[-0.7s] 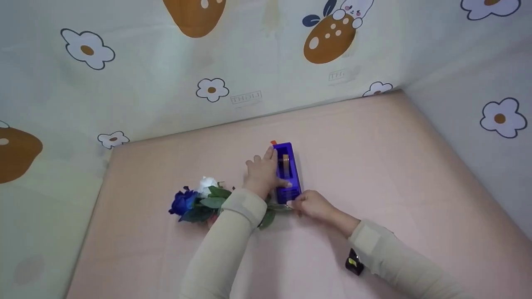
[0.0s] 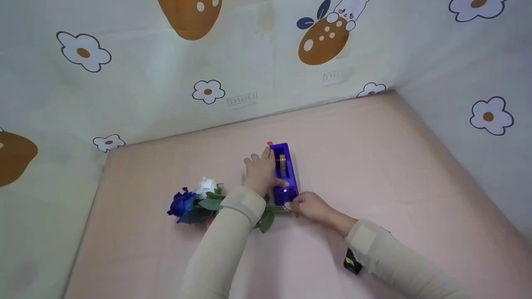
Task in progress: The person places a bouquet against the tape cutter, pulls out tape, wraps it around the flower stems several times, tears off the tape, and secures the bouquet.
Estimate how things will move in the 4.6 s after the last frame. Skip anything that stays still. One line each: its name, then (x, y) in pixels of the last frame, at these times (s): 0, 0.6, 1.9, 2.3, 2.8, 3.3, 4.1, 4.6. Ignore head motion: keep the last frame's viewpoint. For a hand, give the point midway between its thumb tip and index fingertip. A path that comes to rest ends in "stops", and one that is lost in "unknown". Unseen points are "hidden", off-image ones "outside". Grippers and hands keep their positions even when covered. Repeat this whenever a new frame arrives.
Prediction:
bouquet of artificial roses: (215, 205) (212, 213) (218, 183) (216, 169) (211, 166) (211, 164) (215, 157) (225, 152)
right hand: (288, 213) (290, 214) (292, 204) (292, 203) (285, 206) (276, 198) (279, 193) (274, 203)

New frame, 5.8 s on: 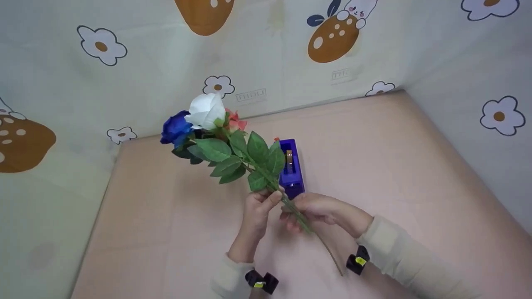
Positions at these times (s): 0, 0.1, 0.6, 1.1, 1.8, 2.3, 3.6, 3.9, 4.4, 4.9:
bouquet of artificial roses: (237, 154) (234, 154) (236, 154) (238, 154) (255, 142) (266, 133) (229, 142) (212, 154) (210, 171) (214, 173)
left hand: (281, 193) (279, 193) (280, 194) (279, 198) (283, 195) (277, 184) (234, 180) (216, 188) (210, 204) (215, 206)
right hand: (279, 215) (280, 204) (280, 201) (280, 209) (285, 212) (273, 196) (278, 178) (328, 150) (366, 146) (366, 146)

